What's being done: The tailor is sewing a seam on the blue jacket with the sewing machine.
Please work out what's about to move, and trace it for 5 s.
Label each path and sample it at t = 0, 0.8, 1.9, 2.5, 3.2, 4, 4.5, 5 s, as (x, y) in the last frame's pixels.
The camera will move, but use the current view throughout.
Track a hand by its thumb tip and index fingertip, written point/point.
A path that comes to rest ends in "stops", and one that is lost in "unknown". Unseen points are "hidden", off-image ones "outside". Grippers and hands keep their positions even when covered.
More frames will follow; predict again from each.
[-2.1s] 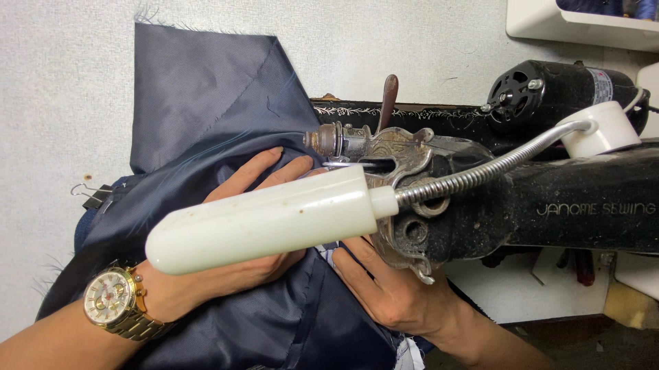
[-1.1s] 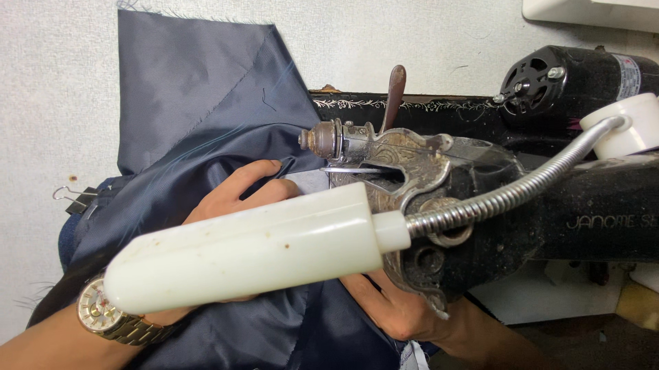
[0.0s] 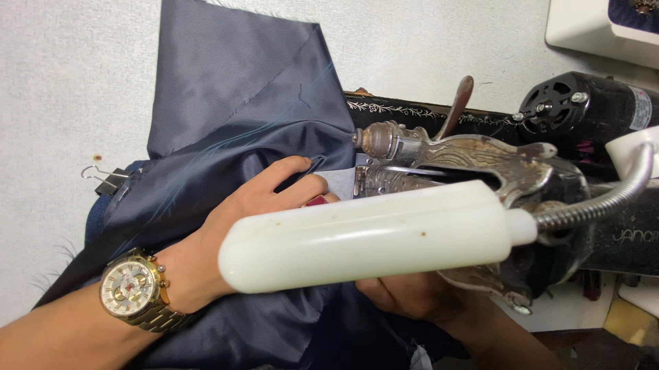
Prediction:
navy blue jacket with satin lining: (242, 177) (242, 183) (276, 205) (284, 213) (279, 215) (283, 221) (288, 238) (283, 241)
left hand: (317, 218)/(328, 224) (326, 244)/(326, 233) (345, 232)/(354, 199) (346, 235)/(368, 198) (332, 247)/(356, 214) (337, 253)/(359, 223) (360, 257)/(356, 238) (359, 271)/(361, 247)
right hand: (358, 255)/(348, 243) (368, 263)/(368, 239) (370, 243)/(389, 231) (367, 269)/(384, 261) (362, 272)/(380, 268) (364, 274)/(379, 261) (377, 316)/(363, 297) (382, 310)/(366, 295)

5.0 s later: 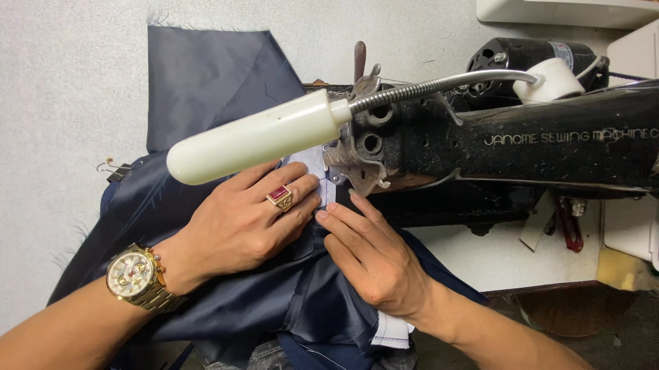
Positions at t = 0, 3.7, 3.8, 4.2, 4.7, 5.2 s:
navy blue jacket with satin lining: (247, 200) (247, 204) (253, 204) (270, 226) (275, 240) (260, 219)
white and red cardboard strip: (537, 221) (537, 221) (537, 221) (564, 226) (358, 321) (319, 182)
left hand: (315, 220)/(317, 202) (309, 202)/(317, 184) (318, 200)/(325, 184) (326, 211)/(329, 200) outside/(363, 342) (317, 216)/(325, 193)
right hand: (336, 250)/(329, 245) outside unknown

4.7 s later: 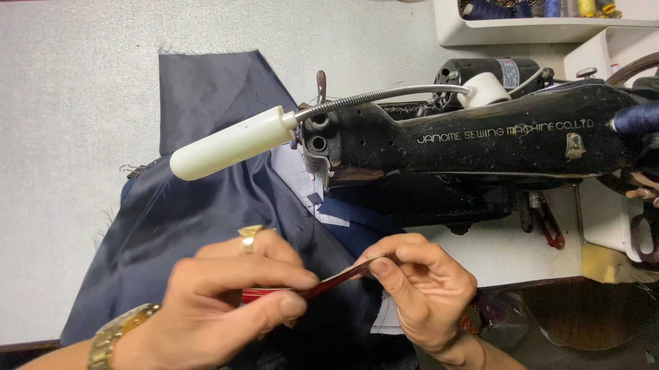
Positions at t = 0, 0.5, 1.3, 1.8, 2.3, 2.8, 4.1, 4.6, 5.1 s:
navy blue jacket with satin lining: (247, 206) (240, 196) (243, 194) (236, 185) (236, 181) (232, 183) (232, 187) (236, 180) (237, 180)
white and red cardboard strip: (324, 283) (296, 175) (299, 197) (295, 181) (298, 187) (295, 186) (300, 190) stops
left hand: (305, 310)/(318, 285) (292, 200)/(298, 181) (292, 196)/(303, 186) (287, 200)/(293, 189) (287, 202)/(297, 190) (283, 202)/(293, 189) (290, 201)/(297, 189) stops
right hand: (378, 271)/(394, 260) (286, 271)/(286, 245) (309, 73)/(294, 112) (306, 237)/(315, 229) (306, 241)/(312, 226) (311, 239)/(322, 234) (309, 235)/(329, 219) (311, 236)/(334, 225) (313, 234)/(336, 226)

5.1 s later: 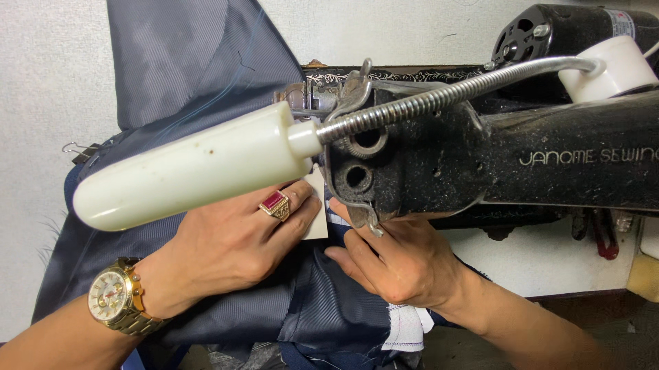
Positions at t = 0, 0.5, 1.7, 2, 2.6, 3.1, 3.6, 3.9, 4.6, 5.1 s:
navy blue jacket with satin lining: (227, 200) (230, 210) (242, 209) (233, 204) (226, 203) (227, 199) (230, 198) (228, 201) (213, 202) (211, 203)
left hand: (304, 218)/(315, 203) (234, 245)/(208, 181) (306, 211)/(302, 216) (299, 207)/(293, 208) (302, 228)/(308, 211) (305, 224)/(312, 209) (305, 226)/(315, 213) (306, 226)/(314, 215) (317, 257)/(315, 210) (318, 260)/(318, 212)
right hand: (328, 255)/(359, 246) (323, 257)/(345, 242) (344, 255)/(360, 243) (335, 248)/(345, 228) (333, 248)/(368, 253) (333, 248)/(359, 240) (335, 248)/(358, 242) (333, 248)/(361, 244) (331, 257)/(344, 243) (419, 181)/(411, 152)

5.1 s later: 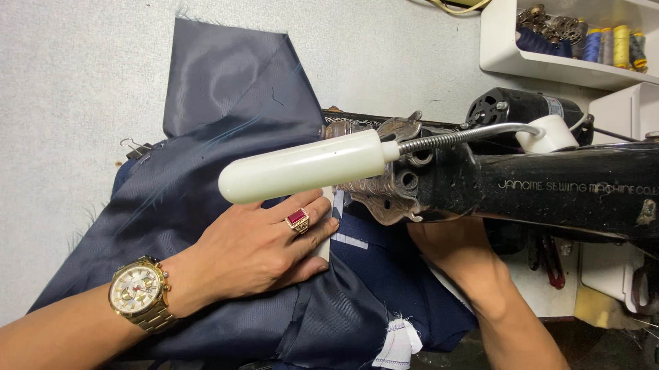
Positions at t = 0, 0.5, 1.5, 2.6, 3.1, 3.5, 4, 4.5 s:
right hand: (410, 209)/(404, 184) (591, 257)/(534, 231) (380, 195)/(378, 176) (365, 201)/(374, 131) (390, 174)/(361, 138) (376, 184)/(376, 129) (572, 351)/(563, 356) (332, 268)/(336, 249)

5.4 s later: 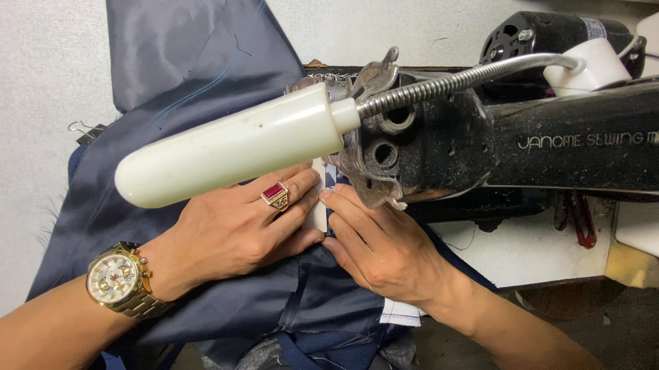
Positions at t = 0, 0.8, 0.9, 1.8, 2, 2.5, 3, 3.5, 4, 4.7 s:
navy blue jacket with satin lining: (216, 185) (218, 167) (223, 159) (223, 148) (220, 153) stops
left hand: (324, 234)/(310, 198) (317, 221)/(317, 178) (316, 220)/(316, 177) (319, 209)/(313, 167) (317, 210)/(310, 172) (315, 210)/(309, 169) (314, 215)/(306, 176) (313, 218)/(308, 177) (315, 211)/(309, 171) (313, 209)/(307, 169)
right hand: (327, 241)/(328, 212) (328, 228)/(331, 196) (327, 226)/(331, 195) (375, 259)/(381, 238) (593, 230)/(521, 227) (629, 216)/(550, 195) outside/(578, 200) (616, 219)/(551, 215) (614, 221)/(548, 211) (642, 232)/(567, 213)

